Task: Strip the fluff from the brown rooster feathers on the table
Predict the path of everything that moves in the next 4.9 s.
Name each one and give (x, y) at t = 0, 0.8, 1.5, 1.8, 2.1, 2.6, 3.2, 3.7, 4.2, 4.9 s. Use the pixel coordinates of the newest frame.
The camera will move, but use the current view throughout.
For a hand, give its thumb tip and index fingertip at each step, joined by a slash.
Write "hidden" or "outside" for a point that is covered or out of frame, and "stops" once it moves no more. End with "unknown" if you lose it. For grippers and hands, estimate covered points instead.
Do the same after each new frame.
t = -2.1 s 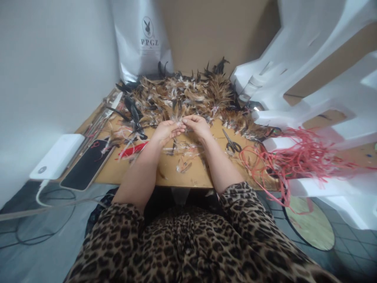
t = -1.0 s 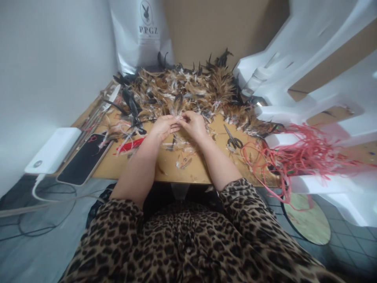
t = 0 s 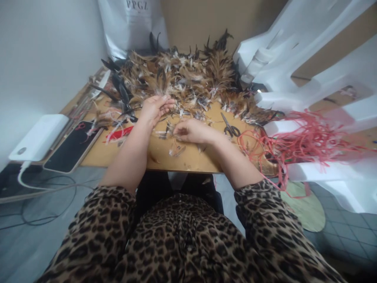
bunch of brown rooster feathers: (161, 83) (170, 82) (150, 77) (166, 81) (168, 81) (176, 89) (180, 98) (184, 104) (189, 107) (184, 104)
left hand: (168, 95)/(169, 97) (175, 101)/(177, 98) (158, 89)/(161, 87) (171, 98)/(173, 97) (171, 97)/(173, 97) (178, 104)/(180, 105) (182, 109)/(181, 112) (188, 119)/(184, 122) (192, 125)/(189, 127) (186, 120)/(185, 123)
right hand: (181, 139)/(176, 137) (187, 109)/(189, 110) (186, 123)/(186, 120) (182, 110)/(180, 104) (188, 105)/(189, 109) (192, 106)/(193, 111) (190, 110)/(191, 113) (191, 108)/(189, 111) (190, 112)/(191, 114) (187, 115)/(186, 117)

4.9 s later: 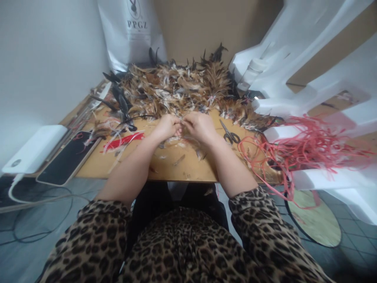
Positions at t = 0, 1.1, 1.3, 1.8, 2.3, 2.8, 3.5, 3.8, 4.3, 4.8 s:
bunch of brown rooster feathers: (181, 112) (190, 108) (185, 106) (184, 113) (186, 105) (188, 110) (189, 109) (185, 111) stops
left hand: (184, 127)/(183, 131) (188, 120)/(185, 126) (185, 117)/(184, 119) (187, 134)/(184, 136) (187, 121)/(186, 123) (186, 124)/(184, 127) (189, 120)/(188, 123) (186, 123)/(185, 124) (188, 127)/(186, 124) (186, 124)/(183, 124)
right hand: (184, 123)/(184, 125) (187, 117)/(188, 120) (186, 117)/(187, 119) (185, 123)/(187, 124) (185, 114)/(188, 118) (189, 117)/(192, 119) (187, 121)/(191, 123) (186, 121)/(189, 124) (183, 121)/(186, 125) (187, 120)/(186, 118)

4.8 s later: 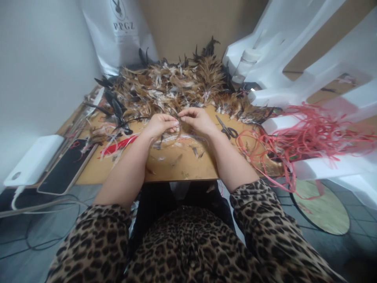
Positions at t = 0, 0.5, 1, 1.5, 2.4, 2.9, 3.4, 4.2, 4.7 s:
bunch of brown rooster feathers: (177, 111) (177, 111) (176, 111) (176, 113) (178, 112) (178, 111) (180, 113) (178, 110) (177, 103)
left hand: (180, 124)/(178, 124) (179, 124)/(177, 124) (179, 125)/(177, 125) (176, 125)/(174, 122) (176, 121)/(178, 121) (175, 120)/(178, 120) (174, 124)/(175, 123) (182, 122)/(176, 119) (177, 116)/(174, 113)
right hand: (181, 119)/(180, 117) (182, 122)/(181, 123) (183, 122)/(181, 124) (178, 125)/(179, 127) (180, 121)/(176, 120) (182, 119)/(180, 121) (190, 116)/(187, 119) (183, 116)/(181, 118) (182, 110)/(183, 111)

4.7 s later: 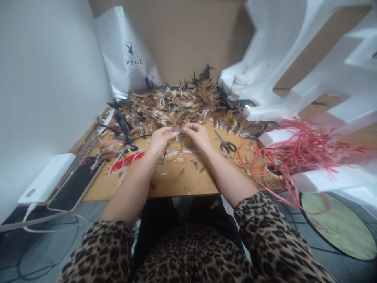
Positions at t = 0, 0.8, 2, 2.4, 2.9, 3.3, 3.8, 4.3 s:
bunch of brown rooster feathers: (178, 122) (181, 124) (181, 127) (179, 126) (177, 126) (181, 125) (235, 118) (236, 119)
right hand: (184, 128)/(185, 129) (182, 133)/(182, 133) (180, 138)/(184, 139) (180, 133)/(184, 136) (179, 134)/(182, 137) (183, 132)/(187, 135) (232, 122)/(231, 126) (233, 125)/(236, 125)

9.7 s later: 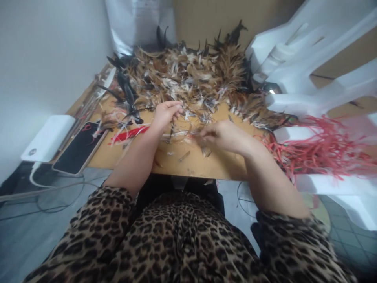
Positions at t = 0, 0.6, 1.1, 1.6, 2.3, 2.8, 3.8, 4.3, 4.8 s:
light brown rooster feather: hidden (189, 116) (189, 107) (184, 105) (183, 103) (186, 106) (178, 101) (179, 103) (181, 103)
brown rooster feather: hidden hidden hidden hidden hidden hidden (189, 108) (190, 109) (191, 101)
left hand: (181, 106)/(182, 104) (184, 108)/(184, 107) (185, 109)/(184, 107) (183, 104)/(182, 112) (182, 108)/(181, 110) (187, 111)/(186, 113) (181, 106)/(179, 107) (182, 108)/(180, 108) (183, 109)/(182, 109)
right hand: (204, 136)/(199, 139) (196, 124)/(192, 124) (193, 102)/(193, 104) (188, 109)/(186, 112) (191, 103)/(189, 102) (187, 104)/(188, 107) (190, 112)/(190, 114) (190, 113)/(191, 116) (191, 99)/(191, 102)

